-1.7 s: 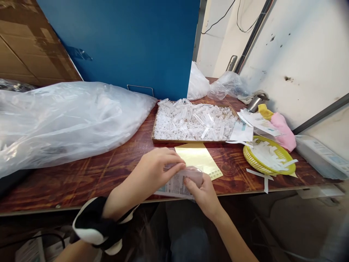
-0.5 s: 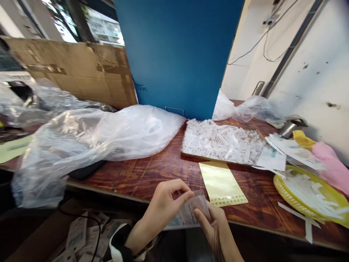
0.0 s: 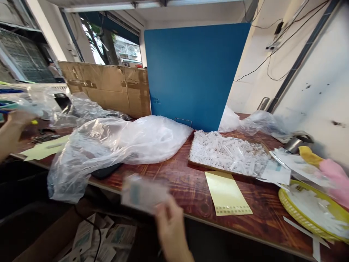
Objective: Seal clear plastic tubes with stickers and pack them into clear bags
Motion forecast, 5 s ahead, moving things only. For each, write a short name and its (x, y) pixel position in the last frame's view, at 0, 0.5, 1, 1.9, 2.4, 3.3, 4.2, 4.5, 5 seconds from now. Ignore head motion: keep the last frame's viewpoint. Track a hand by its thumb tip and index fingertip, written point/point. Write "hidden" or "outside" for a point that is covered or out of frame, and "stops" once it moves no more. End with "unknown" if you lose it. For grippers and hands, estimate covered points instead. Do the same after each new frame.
clear bag with printed card: hidden hidden hidden (223, 156) (196, 169) (195, 170) (197, 169) (197, 169) (200, 175)
clear bag with printed card: hidden hidden hidden (238, 146) (240, 167) stops
white adhesive backing strip: hidden hidden hidden (243, 187) (198, 195) (191, 195) (196, 193) (195, 195) (214, 201)
right hand: (167, 205)/(163, 197) (228, 203)/(226, 208) (277, 161)/(283, 158) (249, 159)/(248, 161) (229, 193)/(225, 189) (189, 195)/(189, 198) (195, 194)/(194, 196) (196, 195)/(195, 198) (222, 202)/(224, 203)

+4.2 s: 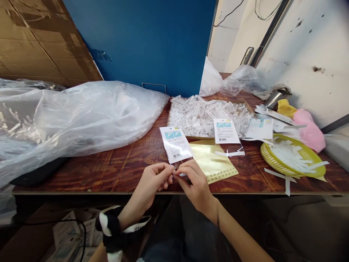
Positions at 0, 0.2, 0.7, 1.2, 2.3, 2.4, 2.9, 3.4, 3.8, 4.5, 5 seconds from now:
clear bag with printed card: (176, 145) (177, 145) (182, 150) (184, 159) (186, 167) (186, 167) (186, 166) stops
white adhesive backing strip: (178, 173) (177, 175) (201, 180) (309, 144) hidden hidden hidden hidden hidden hidden hidden
left hand: (177, 166)/(171, 177) (176, 167)/(171, 179) (169, 166)/(163, 175) (169, 177)/(167, 185) (174, 191)/(183, 188) (174, 191)/(180, 187) (173, 187)/(178, 185) (177, 178)/(175, 180) (182, 169)/(177, 178) (179, 170)/(176, 180) (177, 169)/(178, 181)
right hand: (177, 175)/(176, 178) (178, 175)/(177, 180) (210, 179)/(213, 179) (311, 136)/(311, 143) (202, 192)/(195, 186) (203, 192)/(195, 189) (203, 189)/(197, 190) (201, 178)/(198, 181) (199, 178)/(199, 182) (197, 176)/(201, 181) (196, 176)/(201, 182)

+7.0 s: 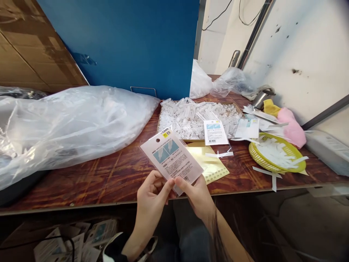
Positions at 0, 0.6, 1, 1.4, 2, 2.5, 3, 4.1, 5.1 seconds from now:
clear bag with printed card: (171, 158) (180, 188) (176, 190) (183, 191) (182, 198) (168, 233) outside hidden hidden
clear bag with printed card: (215, 134) (215, 134) (215, 134) (215, 134) (215, 134) (215, 134) (215, 134) (190, 152) (173, 161)
white adhesive backing strip: (220, 154) (220, 154) (220, 154) (220, 154) (220, 154) (220, 154) (220, 154) (185, 181) hidden
left hand: (174, 177)/(168, 181) (182, 166)/(185, 168) (183, 169)/(183, 172) (182, 169)/(182, 174) (180, 179)/(180, 183) (179, 194)/(175, 198) (189, 232)/(180, 241) (186, 160)/(185, 172) (169, 189)/(166, 203)
right hand: (178, 175)/(173, 169) (184, 175)/(180, 171) (184, 178)/(184, 175) (189, 173)/(187, 178) (184, 181)/(185, 189) (178, 206)/(179, 208) outside/(85, 242) (204, 174)/(194, 169) (171, 196)/(169, 200)

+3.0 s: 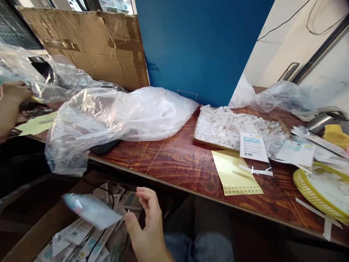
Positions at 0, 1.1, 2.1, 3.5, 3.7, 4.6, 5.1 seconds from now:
clear bag with printed card: (254, 148) (225, 157) (206, 161) (209, 166) (208, 165) (207, 171) (209, 168)
white adhesive backing strip: (256, 171) (216, 181) hidden (340, 199) hidden hidden hidden
left hand: (213, 228)/(202, 232) (222, 162)/(217, 173) (200, 183)/(194, 194) (193, 190)/(201, 180) (196, 188)/(206, 185) (205, 193)/(214, 173) (208, 190)/(214, 171)
right hand: (136, 209)/(142, 194) (237, 181)/(231, 173) (201, 190)/(199, 192) (321, 187)/(317, 186) (233, 194)/(229, 182) (221, 198)/(214, 196) (219, 196)/(215, 199)

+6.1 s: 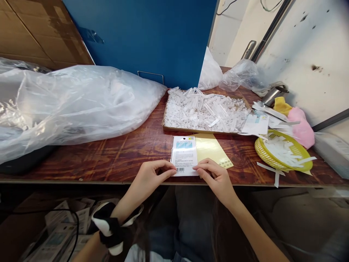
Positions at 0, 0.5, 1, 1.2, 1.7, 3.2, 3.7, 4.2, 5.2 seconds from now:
clear bag with printed card: (184, 156) (185, 154) (184, 155) (184, 156) (184, 157) (183, 158) (178, 149) (181, 159) (190, 181)
left hand: (177, 171)/(176, 171) (174, 161)/(171, 170) (175, 164)/(173, 168) (174, 161)/(174, 166) (176, 159)/(175, 163) (172, 158)/(172, 166) (178, 166)/(172, 169) (186, 184)/(182, 193) (188, 162)/(188, 168)
right hand: (195, 171)/(193, 173) (192, 172)/(192, 175) (193, 170)/(193, 175) (192, 170)/(193, 175) (192, 170)/(194, 176) (190, 170)/(194, 177) (198, 163)/(218, 143) (199, 157)/(187, 152) (191, 167)/(183, 172)

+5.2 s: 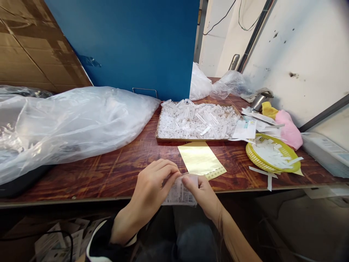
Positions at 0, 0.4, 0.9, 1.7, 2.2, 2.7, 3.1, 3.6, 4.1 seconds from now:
clear bag with printed card: (181, 191) (173, 199) (103, 196) hidden hidden hidden hidden hidden hidden
clear bag with printed card: (244, 130) (244, 130) (244, 130) (244, 130) (248, 125) (166, 156) (173, 157) (174, 157) (175, 155)
right hand: (181, 177)/(175, 182) (174, 185)/(174, 196) (125, 202)/(132, 181) (267, 139)/(277, 127) (248, 134)/(241, 137) (187, 168)/(185, 164) (178, 180)/(170, 179) (176, 182)/(171, 185) (168, 187)/(165, 193)

